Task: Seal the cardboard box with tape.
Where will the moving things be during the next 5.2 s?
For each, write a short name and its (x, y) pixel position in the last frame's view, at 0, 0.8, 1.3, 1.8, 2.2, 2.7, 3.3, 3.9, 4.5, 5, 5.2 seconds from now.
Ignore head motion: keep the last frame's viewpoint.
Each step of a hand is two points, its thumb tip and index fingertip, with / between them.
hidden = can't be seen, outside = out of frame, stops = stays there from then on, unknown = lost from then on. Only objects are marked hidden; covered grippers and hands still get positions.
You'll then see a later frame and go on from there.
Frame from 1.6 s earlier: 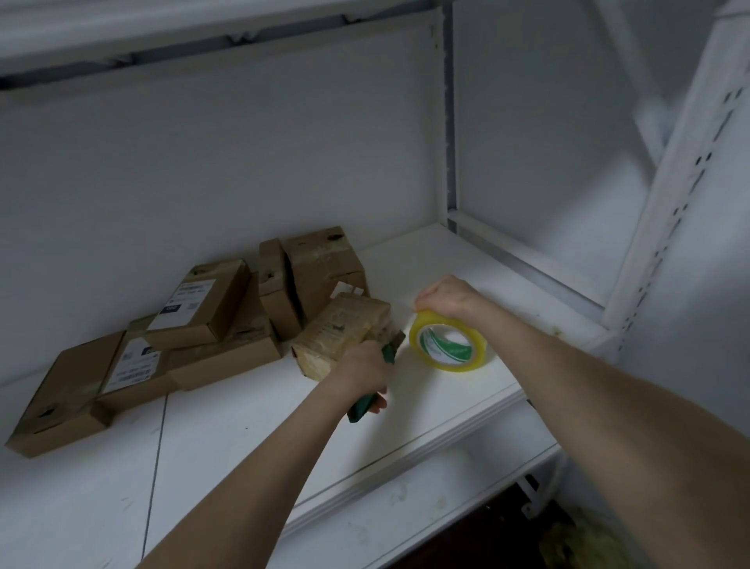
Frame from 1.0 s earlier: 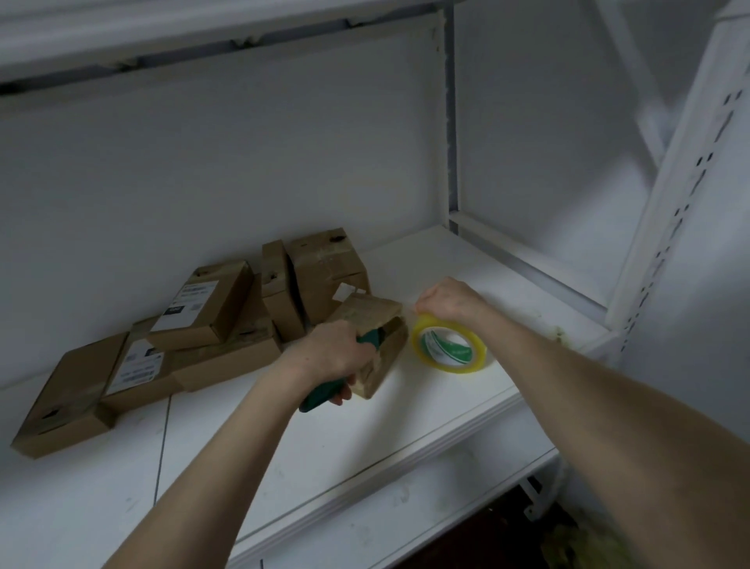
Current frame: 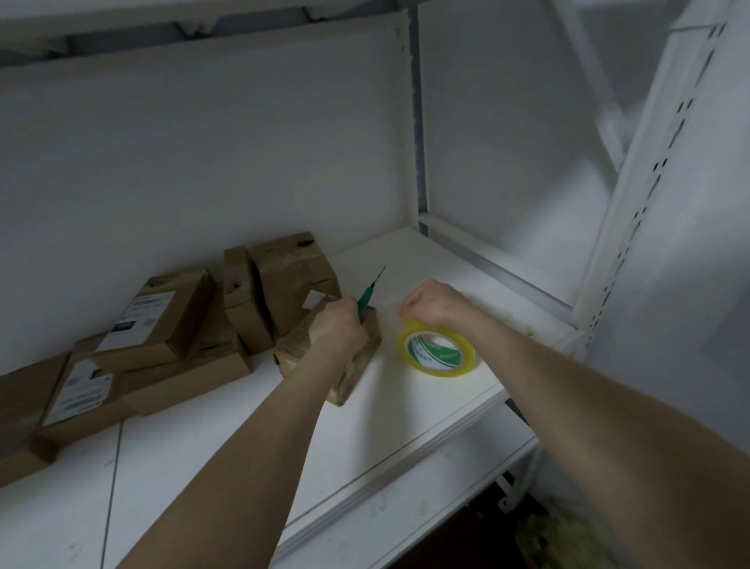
yellow tape roll: (438, 348) (456, 338) (448, 346) (432, 346) (428, 332) (425, 337) (428, 338) (430, 340) (438, 325) (446, 310) (446, 293)
green utility knife: (357, 312) (338, 298) (391, 376) (391, 383) stops
small tape-covered cardboard box: (328, 352) (304, 352) (297, 350) stops
left hand: (351, 324)/(349, 312) (342, 305)/(328, 301) (395, 366)/(388, 360) (399, 311)/(401, 317) (396, 301)/(396, 313) (388, 303)/(395, 307) (398, 308)/(407, 310) (407, 317)/(405, 313) (421, 287)/(418, 270) (413, 280)/(416, 288) (405, 283)/(405, 282)
right hand: (397, 315)/(400, 317) (420, 299)/(424, 298) (421, 299)/(422, 303) (409, 310)/(406, 305) (410, 308)/(413, 282) (404, 312)/(414, 290) (407, 317)/(417, 291) (411, 322)/(403, 313) (423, 283)/(418, 290) (422, 301)/(435, 266) (437, 296)/(444, 261)

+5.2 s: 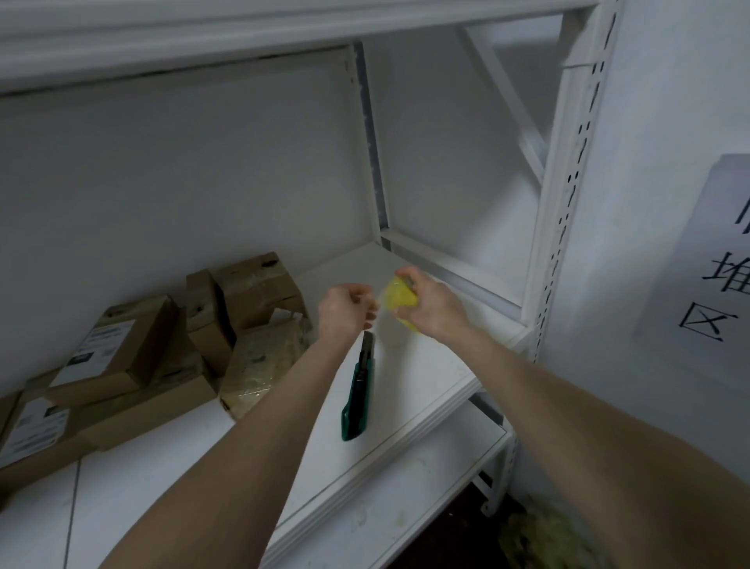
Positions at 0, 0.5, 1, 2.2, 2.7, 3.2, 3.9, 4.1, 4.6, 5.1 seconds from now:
yellow tape roll: (402, 302) (447, 312) (448, 319) stops
green utility knife: (359, 387) (394, 356) (396, 337) stops
small tape-covered cardboard box: (262, 365) (262, 365) (267, 368) (260, 352) (272, 371) (294, 374) (274, 390) stops
left hand: (363, 295)/(365, 294) (406, 358)/(389, 350) (250, 323)/(257, 312) (277, 336)/(241, 302) (294, 348)/(290, 300) (306, 337)/(316, 310) (276, 367)/(265, 333) (266, 365)/(256, 343) (250, 369)/(254, 356) (265, 358)/(270, 348)
right hand: (395, 305)/(399, 272) (425, 332)/(419, 297) (306, 307)/(300, 291) (315, 318)/(332, 317) (334, 329)/(354, 337) (366, 335)/(366, 334) (287, 341)/(295, 309) (278, 341)/(290, 312) (261, 355)/(272, 327) (283, 348)/(297, 318)

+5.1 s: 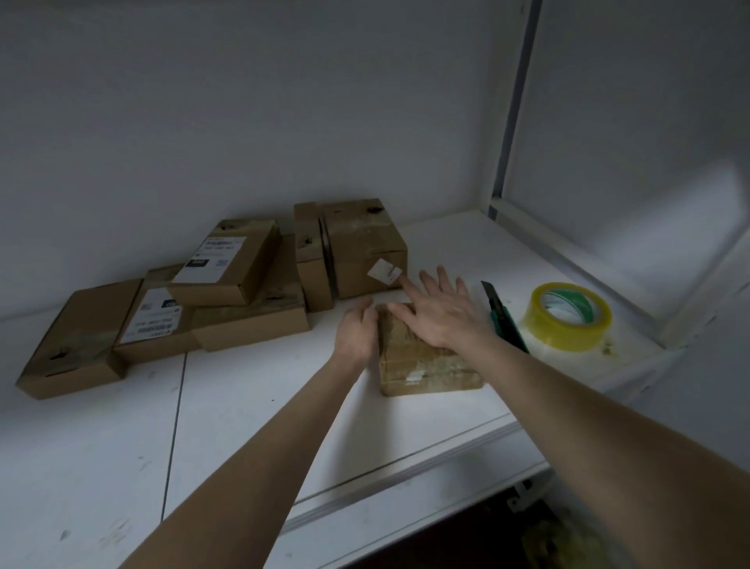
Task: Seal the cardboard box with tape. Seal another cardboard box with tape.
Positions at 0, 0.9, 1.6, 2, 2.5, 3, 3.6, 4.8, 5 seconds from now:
small tape-covered cardboard box: (430, 351) (430, 351) (430, 351) (430, 351) (416, 368) (299, 441) outside outside outside
left hand: (369, 308)/(370, 298) (355, 311)/(359, 300) (362, 322)/(365, 310) (365, 319)/(366, 309) (392, 303)/(394, 317) (293, 405)/(247, 340) outside outside (16, 345)/(37, 343)
right hand: (389, 302)/(403, 274) (365, 303)/(378, 274) (401, 296)/(414, 274) (425, 280)/(437, 261) (452, 319)/(470, 328) (361, 375)/(404, 349) outside outside (32, 356)/(51, 345)

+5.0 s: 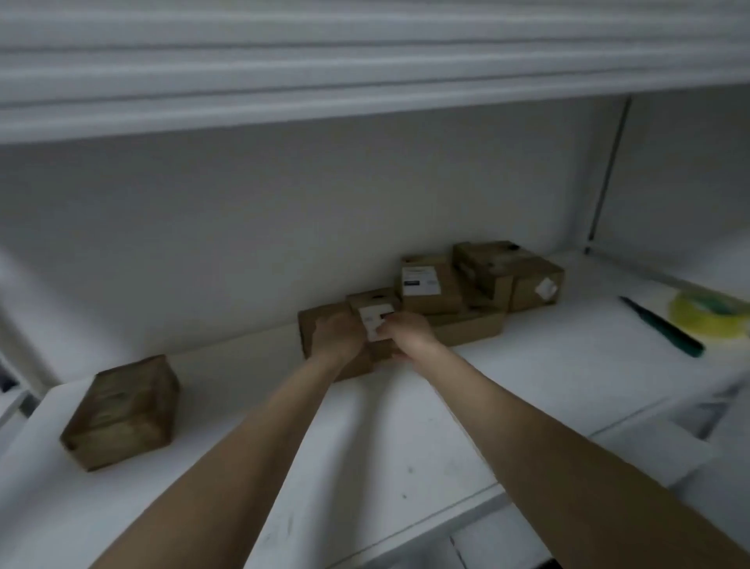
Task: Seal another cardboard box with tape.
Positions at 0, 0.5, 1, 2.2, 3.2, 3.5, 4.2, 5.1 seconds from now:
larger cardboard box with torn top and white labels: (518, 273) (518, 273) (523, 266) (573, 324) (579, 328) (581, 328) (587, 327) (587, 327)
left hand: (361, 326)/(359, 328) (574, 320)/(570, 311) (568, 267)/(556, 262) (611, 296)/(563, 288) (619, 296)/(612, 294) (612, 296)/(608, 302) (608, 299)/(612, 297) (621, 307)/(626, 313)
right hand: (378, 331)/(378, 328) (596, 328)/(589, 318) (584, 276)/(584, 274) (625, 294)/(639, 301) (638, 297)/(639, 295) (640, 301)/(634, 292) stops

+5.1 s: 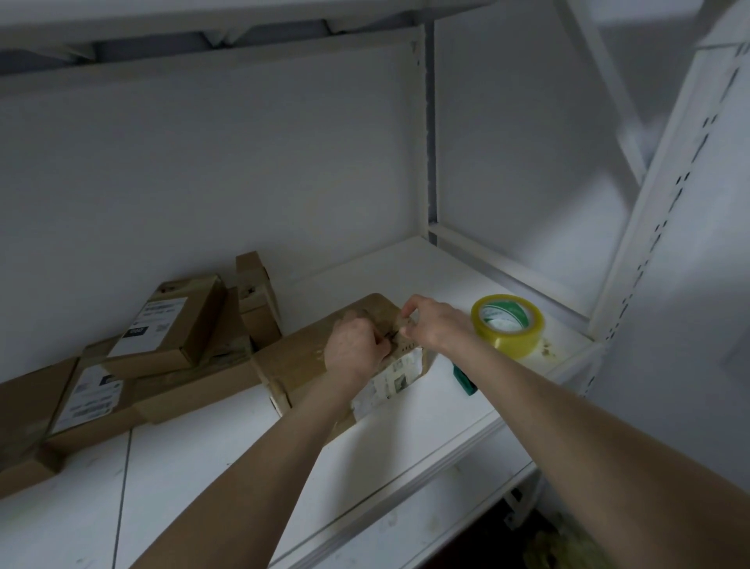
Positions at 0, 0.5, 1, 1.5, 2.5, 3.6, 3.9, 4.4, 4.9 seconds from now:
left hand: (383, 340)/(374, 355) (370, 340)/(388, 326) (362, 341)/(377, 324) (380, 334)/(382, 328) (383, 321)/(377, 318) (378, 342)/(390, 332) (390, 344)/(392, 327) (394, 353)/(401, 322) (389, 356)/(383, 321)
right hand: (403, 323)/(403, 315) (400, 322)/(402, 314) (398, 331)/(392, 335) (401, 322)/(395, 311) (401, 322)/(397, 309) stops

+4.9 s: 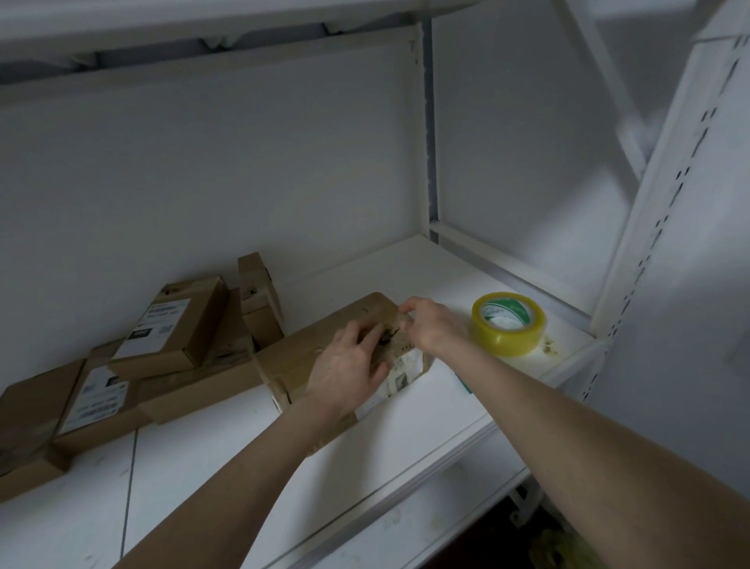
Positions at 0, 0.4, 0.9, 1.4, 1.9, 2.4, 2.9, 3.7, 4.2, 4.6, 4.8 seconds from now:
yellow tape roll: (507, 323) (507, 323) (504, 321) (509, 314) (472, 301) (419, 335) (407, 331) (405, 341) (405, 341) (431, 337) (434, 340)
green utility knife: (465, 384) (465, 384) (465, 384) (465, 384) (465, 384) (465, 384) (465, 384) (465, 384) (465, 384) (465, 384) (460, 328)
larger cardboard box with torn top and white labels: (345, 368) (345, 368) (353, 354) (368, 311) (362, 308) (355, 295) stops
left hand: (390, 355)/(383, 320) (389, 355)/(389, 322) (390, 358)/(401, 323) (388, 320)/(403, 292) (371, 343)/(387, 314) (391, 315)/(391, 316) (325, 303)/(329, 312) (261, 313)/(267, 320) (257, 350)/(262, 357) (297, 368)/(301, 373) (299, 368)/(302, 373)
right hand: (406, 316)/(400, 305) (404, 315)/(398, 305) (477, 316)/(493, 295) (498, 328)/(493, 313) (464, 310)/(463, 289) (400, 331)/(410, 334) (371, 324)/(399, 324) (376, 330)/(395, 323) (383, 347)/(392, 324) (411, 356)/(419, 343) (477, 323)/(483, 317)

